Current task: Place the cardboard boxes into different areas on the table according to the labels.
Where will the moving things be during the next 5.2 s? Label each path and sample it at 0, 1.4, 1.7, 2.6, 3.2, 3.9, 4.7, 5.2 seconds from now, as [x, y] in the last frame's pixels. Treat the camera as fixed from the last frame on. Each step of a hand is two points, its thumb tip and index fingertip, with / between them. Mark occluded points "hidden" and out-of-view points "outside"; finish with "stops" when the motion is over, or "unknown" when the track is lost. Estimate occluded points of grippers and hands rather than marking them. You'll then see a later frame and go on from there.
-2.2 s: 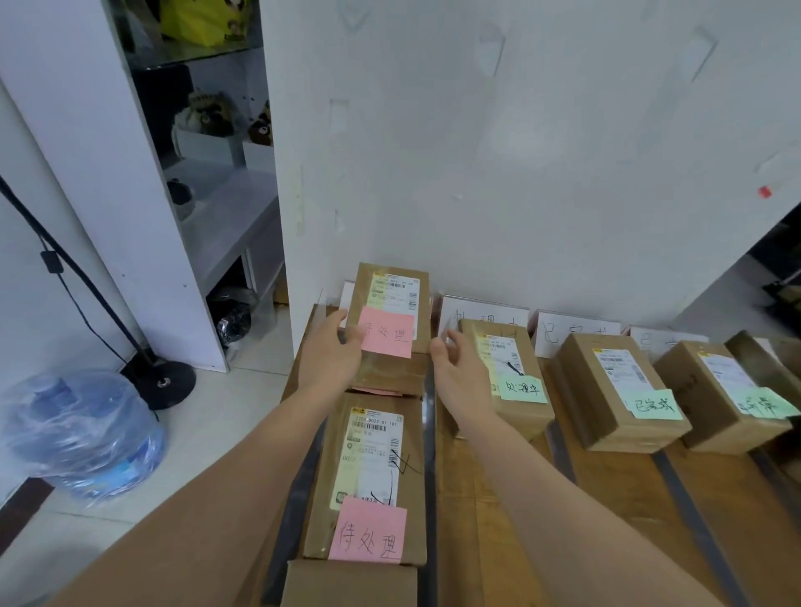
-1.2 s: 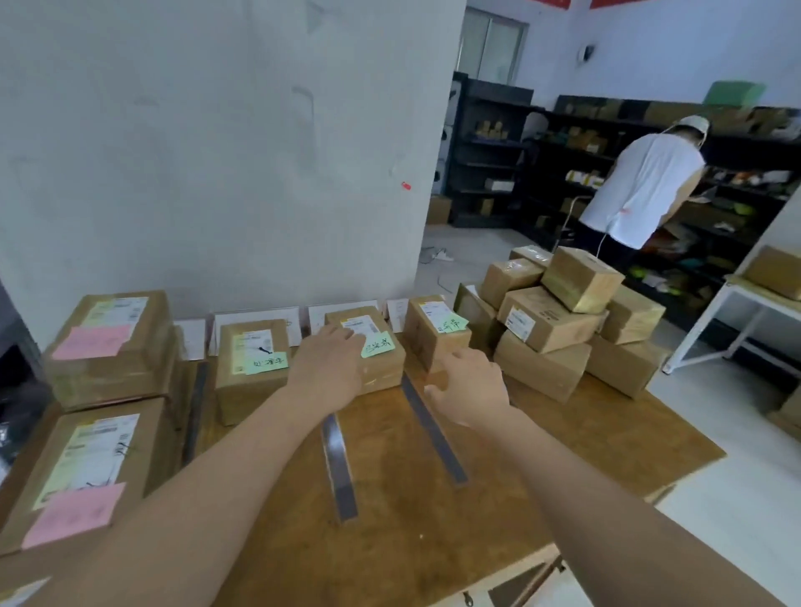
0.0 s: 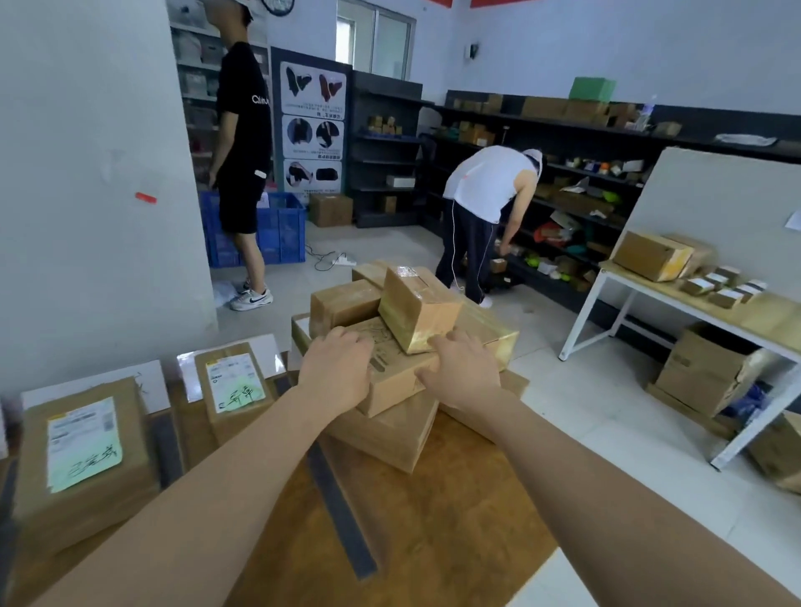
small taped box with green 异常 note: [419, 308] [379, 310] [375, 324] [328, 435] [277, 474] stops
left hand: [372, 361]/[373, 338] [383, 313]/[366, 305] [354, 342]/[338, 323] [323, 467]/[287, 463] [257, 491]/[248, 480] [257, 504]/[242, 494] [335, 401]/[305, 364] [390, 382]/[352, 352]
right hand: [418, 366]/[430, 340] [426, 295]/[406, 305] [413, 321]/[387, 336] [383, 435]/[368, 421] [310, 467]/[306, 457] [301, 475]/[299, 466] [370, 390]/[367, 362] [418, 375]/[415, 345]

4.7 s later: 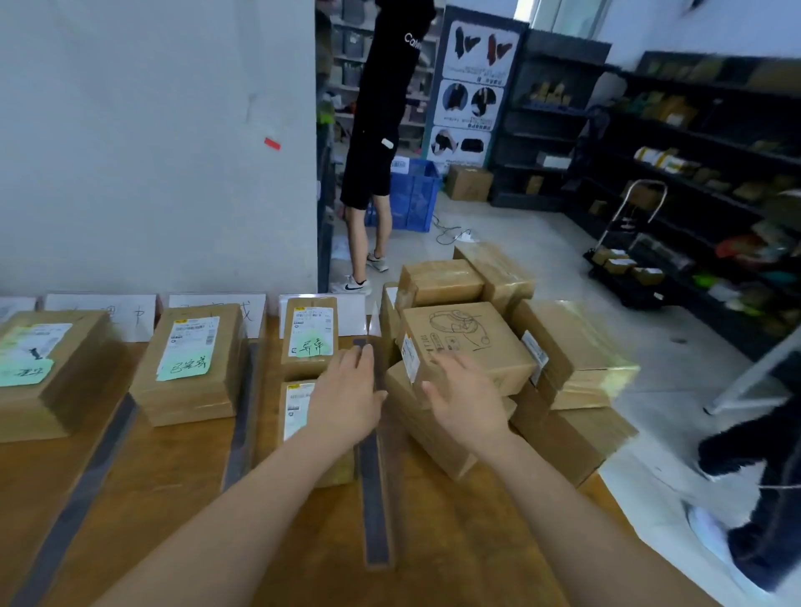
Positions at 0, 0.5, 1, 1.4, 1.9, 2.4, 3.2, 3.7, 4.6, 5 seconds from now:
box with headset drawing and yellow note: [466, 348] [470, 347] [476, 353] [478, 341] [461, 346] [415, 385] [224, 513] [97, 548] [175, 472] [193, 467]
left hand: [386, 380]/[367, 334] [455, 378]/[423, 334] [439, 362]/[415, 348] [418, 312]/[393, 303] [433, 375]/[403, 356] [380, 420]/[350, 406] outside outside [52, 525]/[54, 495] [86, 500]/[88, 482]
right hand: [424, 381]/[431, 350] [489, 380]/[497, 345] [487, 380]/[501, 333] [495, 369]/[518, 305] [521, 352]/[526, 340] [488, 411]/[490, 377] [310, 573]/[325, 501] outside/[164, 573] [174, 495]/[201, 468] [182, 488]/[202, 468]

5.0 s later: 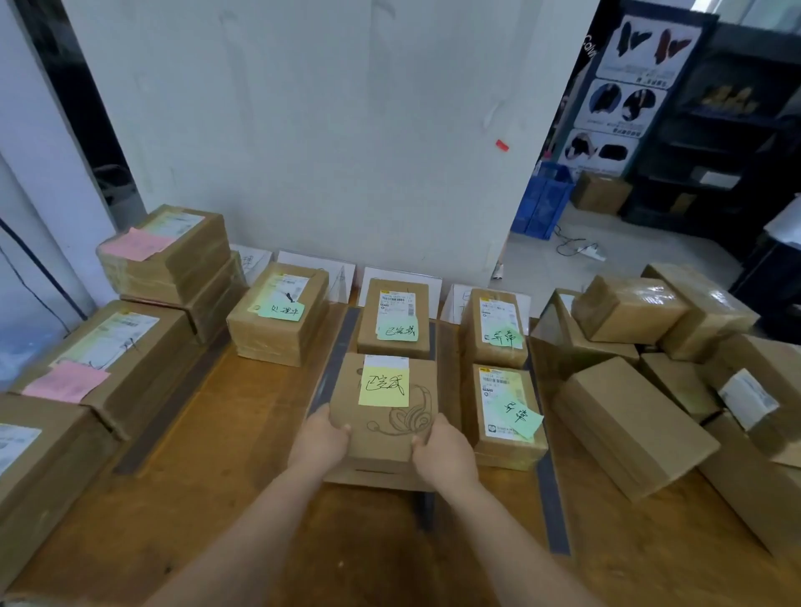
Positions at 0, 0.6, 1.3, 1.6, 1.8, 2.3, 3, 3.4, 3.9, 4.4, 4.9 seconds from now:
taped box with green 处理中 note: [760, 394] [760, 394] [760, 394] [760, 394] [760, 394] [760, 394] [767, 396] [774, 399] [756, 400] [739, 394] [667, 398]
left hand: [347, 420]/[341, 407] [347, 424]/[339, 409] [487, 394]/[489, 346] [616, 420]/[617, 369] [699, 437]/[698, 391] [793, 445]/[785, 401] [793, 438]/[777, 378] outside [784, 388]/[755, 379] outside/[773, 402] [760, 448]/[683, 415]
right hand: [416, 432]/[424, 421] [407, 435]/[421, 407] [534, 424]/[552, 387] [669, 448]/[686, 421] [754, 464]/[766, 438] outside outside outside outside outside outside/[776, 426]

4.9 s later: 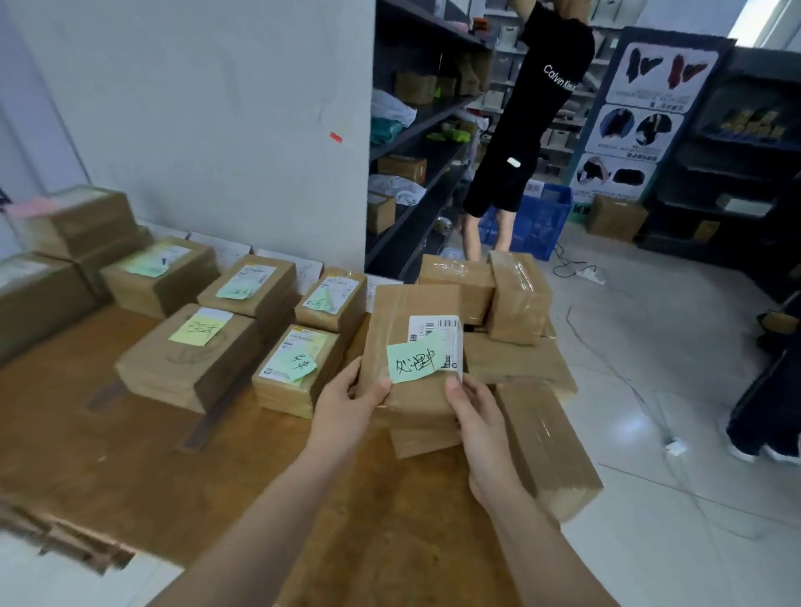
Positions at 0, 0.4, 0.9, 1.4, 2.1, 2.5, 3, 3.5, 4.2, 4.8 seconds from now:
taped box with green 处理中 note: [413, 354] [276, 356] [84, 360] [9, 330] [39, 286] [62, 290] [96, 316] [116, 329] [105, 325] [106, 316]
left hand: [391, 372]/[365, 351] [228, 382]/[216, 360] outside outside outside outside [15, 300]/[27, 296] [45, 316]/[51, 309] [56, 311]/[73, 287] [107, 286]/[132, 263]
right hand: [447, 379]/[451, 368] [292, 373]/[308, 362] [74, 375]/[117, 362] outside/[22, 329] outside/[39, 280] [31, 279]/[39, 288] [63, 304]/[73, 310] [78, 323]/[98, 317] [68, 296]/[94, 288] [130, 306]/[166, 285]

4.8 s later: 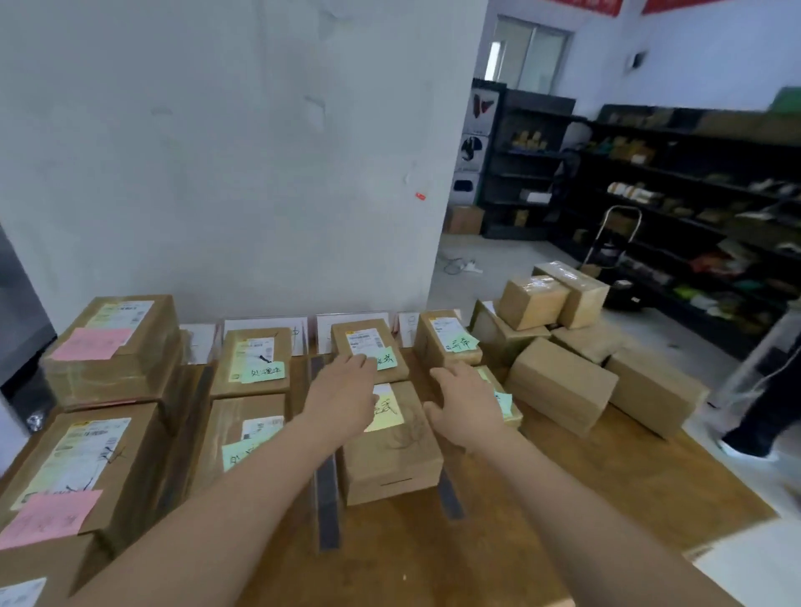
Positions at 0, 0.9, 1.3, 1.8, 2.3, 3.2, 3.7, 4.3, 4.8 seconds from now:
long box with green 已完成 note: [655, 390] [655, 390] [655, 390] [658, 381] [666, 390] [680, 398] [696, 405] [689, 394] [655, 422]
left hand: [376, 391]/[375, 359] [663, 409]/[646, 384] [684, 396]/[667, 374] [668, 400]/[645, 375] [656, 379]/[627, 379] [711, 403]/[662, 407] [687, 405]/[670, 408] [713, 410]/[652, 398] [687, 440]/[616, 427]
right hand: [426, 398]/[432, 367] [708, 426]/[706, 405] [707, 406]/[711, 390] [682, 404]/[690, 380] [708, 378]/[692, 391] [731, 396]/[685, 398] [746, 410]/[702, 403] [760, 403]/[690, 387] [686, 418]/[667, 402]

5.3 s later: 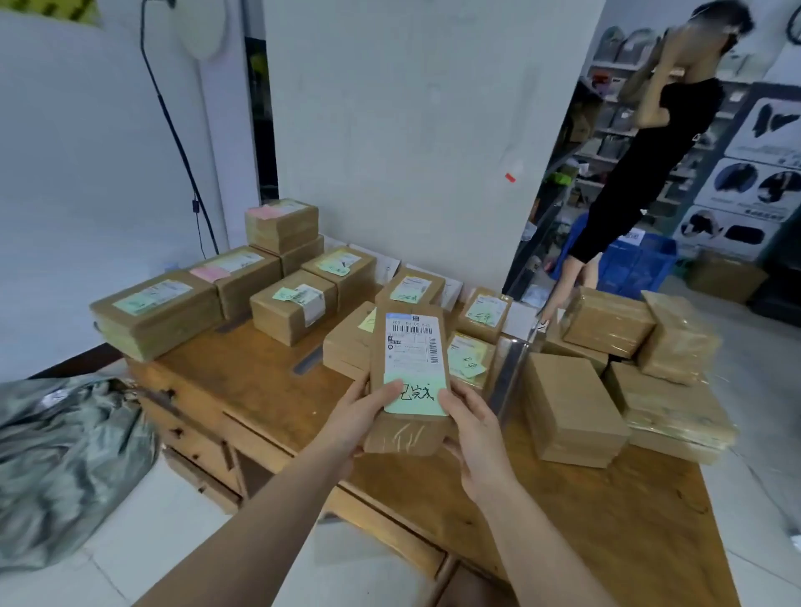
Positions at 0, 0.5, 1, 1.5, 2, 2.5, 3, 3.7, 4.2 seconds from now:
long box with green 已完成 note: [409, 378] [383, 336] [344, 350] [323, 391] [329, 408] [334, 406] stops
left hand: [405, 384]/[388, 372] [361, 323]/[366, 324] [324, 335]/[323, 334] [291, 372]/[301, 366] [296, 384]/[308, 377] [305, 376]/[314, 367] [356, 358]/[367, 330] [567, 411]/[574, 379] [589, 419]/[589, 399]
right hand: [439, 391]/[441, 376] [398, 335]/[404, 326] [353, 346]/[364, 330] [315, 389]/[331, 375] [318, 409]/[336, 393] [327, 397]/[342, 383] [386, 389]/[415, 375] [621, 449]/[653, 427] [646, 445]/[668, 426]

